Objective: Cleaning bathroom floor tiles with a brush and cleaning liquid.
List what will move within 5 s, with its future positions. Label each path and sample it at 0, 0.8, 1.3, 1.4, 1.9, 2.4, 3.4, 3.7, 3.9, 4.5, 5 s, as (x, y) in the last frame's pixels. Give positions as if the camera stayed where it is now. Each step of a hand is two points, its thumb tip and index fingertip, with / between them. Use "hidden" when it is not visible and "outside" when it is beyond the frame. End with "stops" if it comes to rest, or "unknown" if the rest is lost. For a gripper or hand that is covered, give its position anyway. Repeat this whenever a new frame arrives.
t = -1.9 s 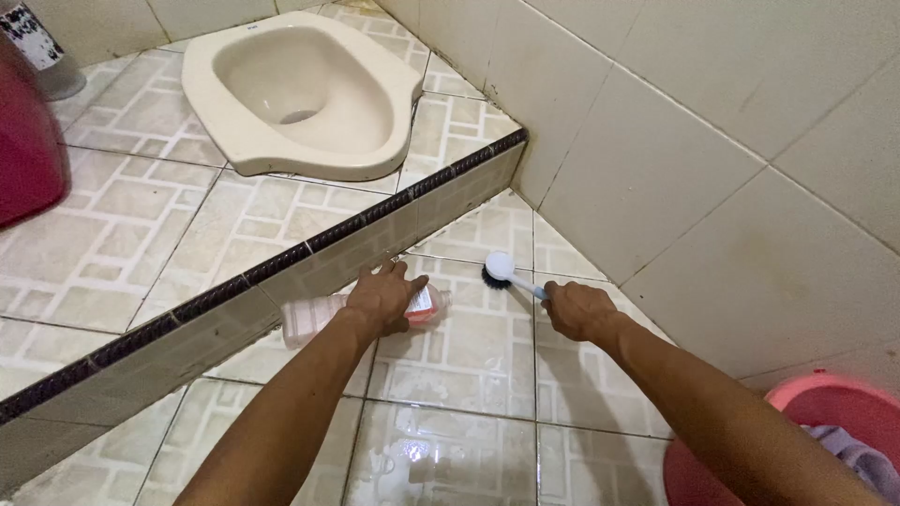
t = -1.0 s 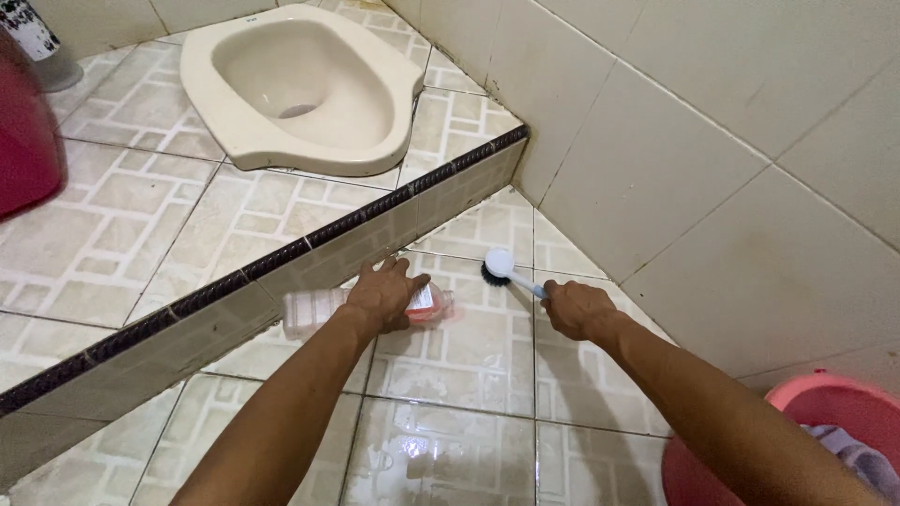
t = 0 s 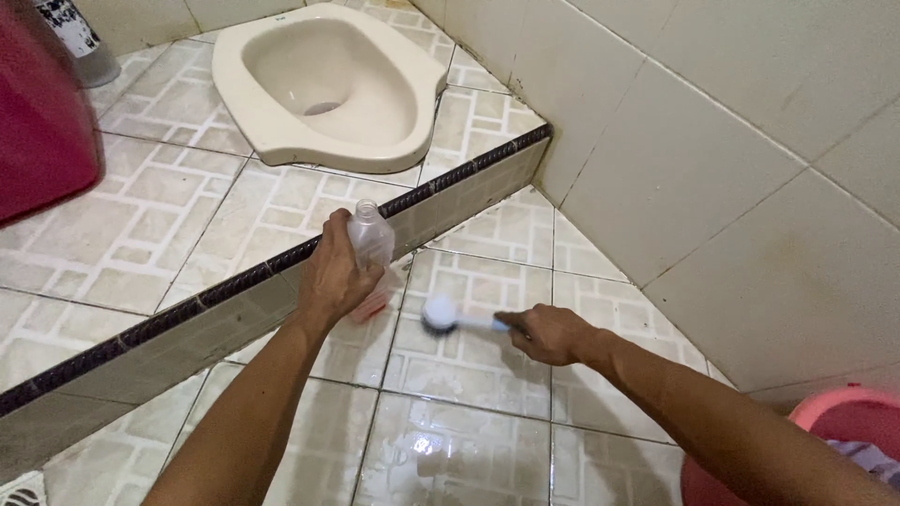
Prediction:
clear plastic bottle of pink cleaner: (368, 260) (362, 263) (366, 263) (367, 263) (365, 262) (367, 262) (326, 285) (307, 288) (308, 296) (318, 289) (327, 290)
white and blue scrub brush with black bristles: (471, 319) (499, 270) (484, 262) (455, 271) (429, 283) (448, 273) (446, 290) (463, 268) (432, 306) (433, 320) (450, 319)
left hand: (379, 267)/(348, 213) (374, 274)/(342, 225) (376, 269)/(347, 223) (375, 269)/(346, 222) (376, 270)/(344, 222) (374, 269)/(348, 222) (325, 293)/(293, 247) (310, 293)/(272, 257) (310, 305)/(275, 264) (327, 299)/(283, 264) (336, 294)/(296, 256)
right hand: (511, 334)/(501, 318) (516, 297)/(521, 295) (496, 290)/(501, 283) (484, 300)/(486, 288) (472, 298)/(470, 285) (473, 296)/(477, 292) (479, 307)/(487, 307) (486, 293)/(496, 294) (472, 315)/(472, 307) (471, 328)/(467, 317) (488, 338)/(475, 308)

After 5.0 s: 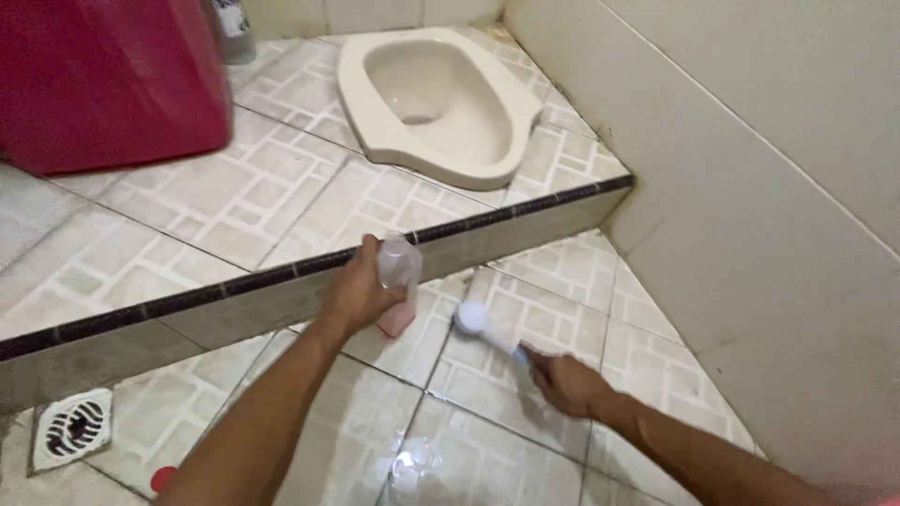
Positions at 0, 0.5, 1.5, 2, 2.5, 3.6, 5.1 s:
white and blue scrub brush with black bristles: (501, 340) (533, 310) (557, 313) (570, 318) (511, 349) (516, 359) (470, 397)
right hand: (536, 368)/(527, 336) (554, 349)/(556, 328) (575, 363)/(582, 332) (586, 366)/(598, 335) (552, 388)/(546, 355) (558, 386)/(553, 353) (512, 427)/(505, 392)

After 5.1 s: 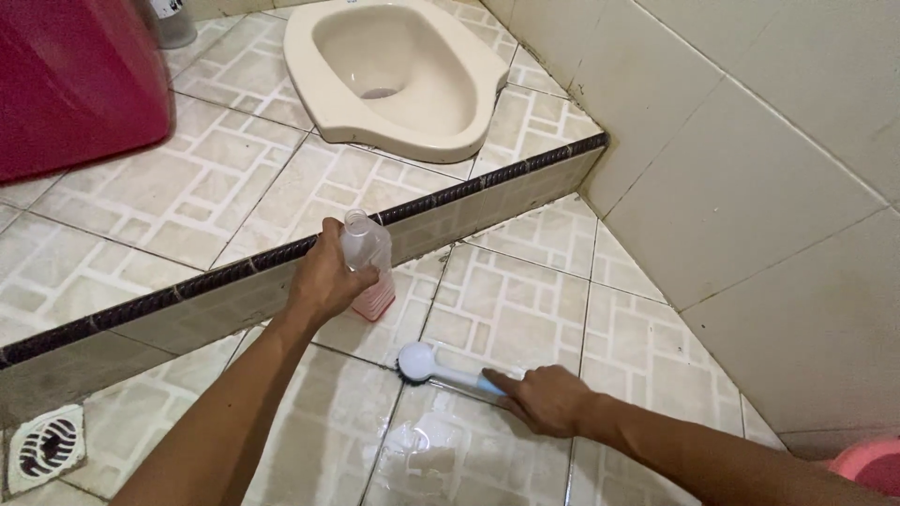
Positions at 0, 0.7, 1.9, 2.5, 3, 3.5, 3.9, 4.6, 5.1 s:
white and blue scrub brush with black bristles: (456, 378) (467, 347) (522, 302) (462, 385) (549, 299) (566, 294) (505, 362) (512, 381) (555, 301)
right hand: (499, 404)/(491, 370) (506, 376)/(505, 343) (557, 333)/(555, 309) (512, 401)/(499, 370) (571, 338)/(581, 326) (589, 329)/(595, 317) (569, 373)/(544, 347) (572, 366)/(542, 355) (590, 331)/(582, 310)

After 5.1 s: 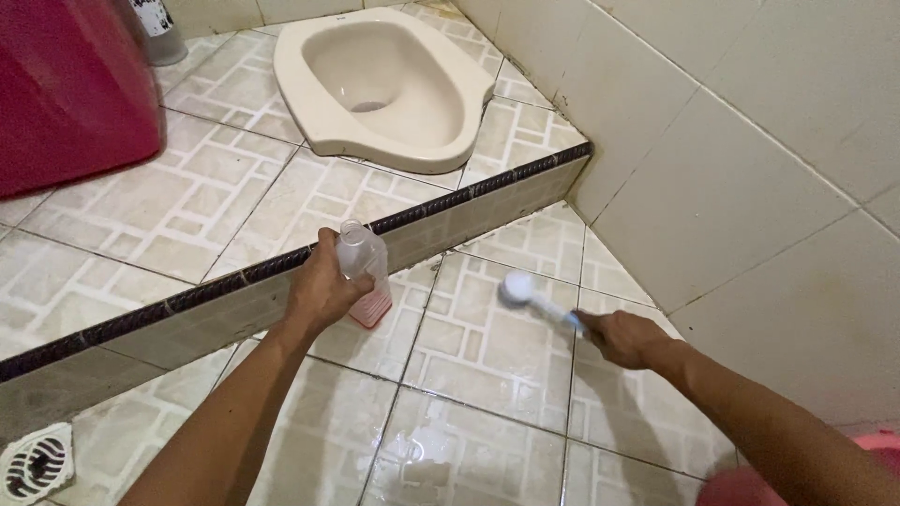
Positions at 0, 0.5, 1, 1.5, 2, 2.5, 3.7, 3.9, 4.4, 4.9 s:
white and blue scrub brush with black bristles: (547, 305) (570, 296) (584, 301) (594, 301) (569, 319) (567, 313) (571, 384) (575, 313) (564, 318) (564, 329)
right hand: (582, 334)/(574, 313) (600, 324)/(593, 313) (616, 331)/(612, 321) (624, 328)/(625, 327) (613, 341)/(610, 329) (614, 329)/(600, 321) (629, 381)/(620, 385) (620, 336)/(616, 339) (611, 340)/(614, 340) (613, 347)/(618, 350)

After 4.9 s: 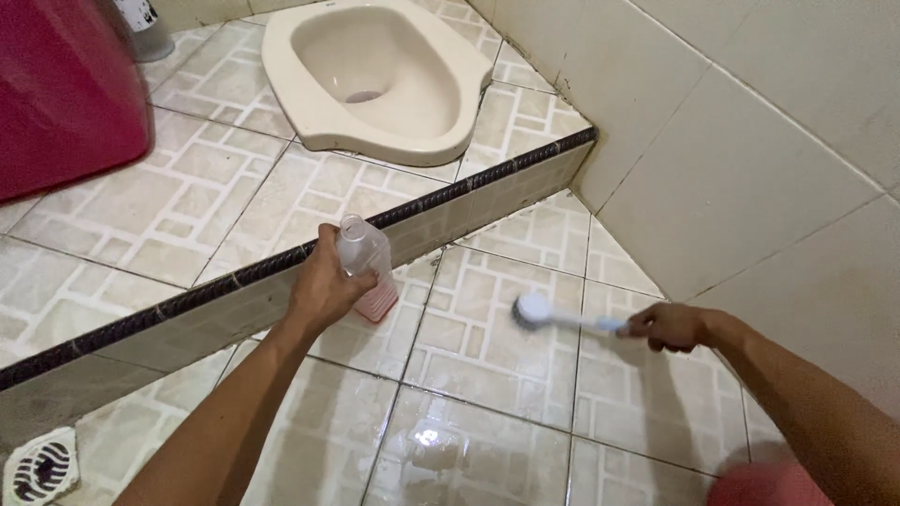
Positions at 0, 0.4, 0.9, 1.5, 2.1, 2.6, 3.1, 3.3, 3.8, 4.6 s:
clear plastic bottle of pink cleaner: (368, 267) (366, 269) (368, 268) (364, 267) (368, 268) (371, 269) (370, 271) (369, 272) (324, 285) (311, 294)
white and blue scrub brush with black bristles: (570, 319) (593, 367) (597, 381) (615, 309) (627, 290) (631, 297) (598, 295) (568, 311) (514, 314) (511, 315)
left hand: (376, 277)/(344, 240) (373, 276)/(340, 237) (375, 278)/(341, 238) (372, 276)/(339, 237) (376, 277)/(344, 242) (378, 278)/(345, 239) (377, 282)/(346, 239) (373, 282)/(343, 239) (328, 295)/(297, 252) (315, 303)/(282, 257)
right hand: (621, 337)/(626, 340) (653, 370)/(655, 378) (658, 383)/(659, 392) (671, 349)/(664, 360) (664, 318)/(674, 338) (674, 322)/(686, 330) (639, 320)/(645, 334) (620, 327)/(620, 339) (554, 328)/(570, 340) (554, 328)/(569, 345)

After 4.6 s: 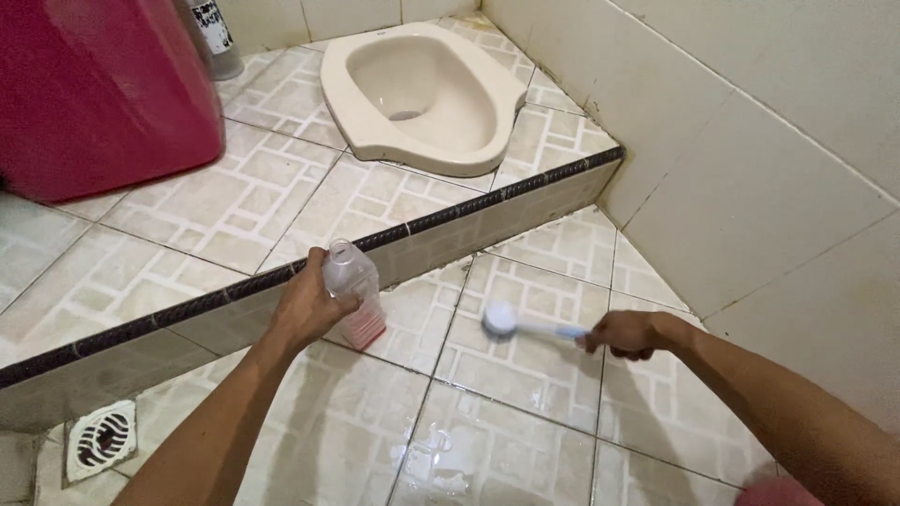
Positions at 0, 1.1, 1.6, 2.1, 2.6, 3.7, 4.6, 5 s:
clear plastic bottle of pink cleaner: (354, 294) (359, 298) (357, 296) (358, 289) (328, 303) (282, 335) (276, 354) (283, 365)
white and blue scrub brush with black bristles: (537, 327) (499, 308) (505, 283) (460, 308) (494, 284) (400, 316) (459, 300) (492, 292)
left hand: (358, 302)/(330, 259) (364, 302)/(340, 261) (360, 302)/(337, 259) (365, 294)/(330, 253) (333, 301)/(289, 268) (281, 333)/(248, 289) (291, 351)/(288, 293) (297, 360)/(301, 301)
right hand: (579, 342)/(593, 360) (535, 334)/(517, 311) (518, 310)/(523, 310) (494, 334)/(488, 317) (498, 317)/(512, 314) (424, 357)/(417, 322) (494, 336)/(477, 302) (520, 322)/(506, 295)

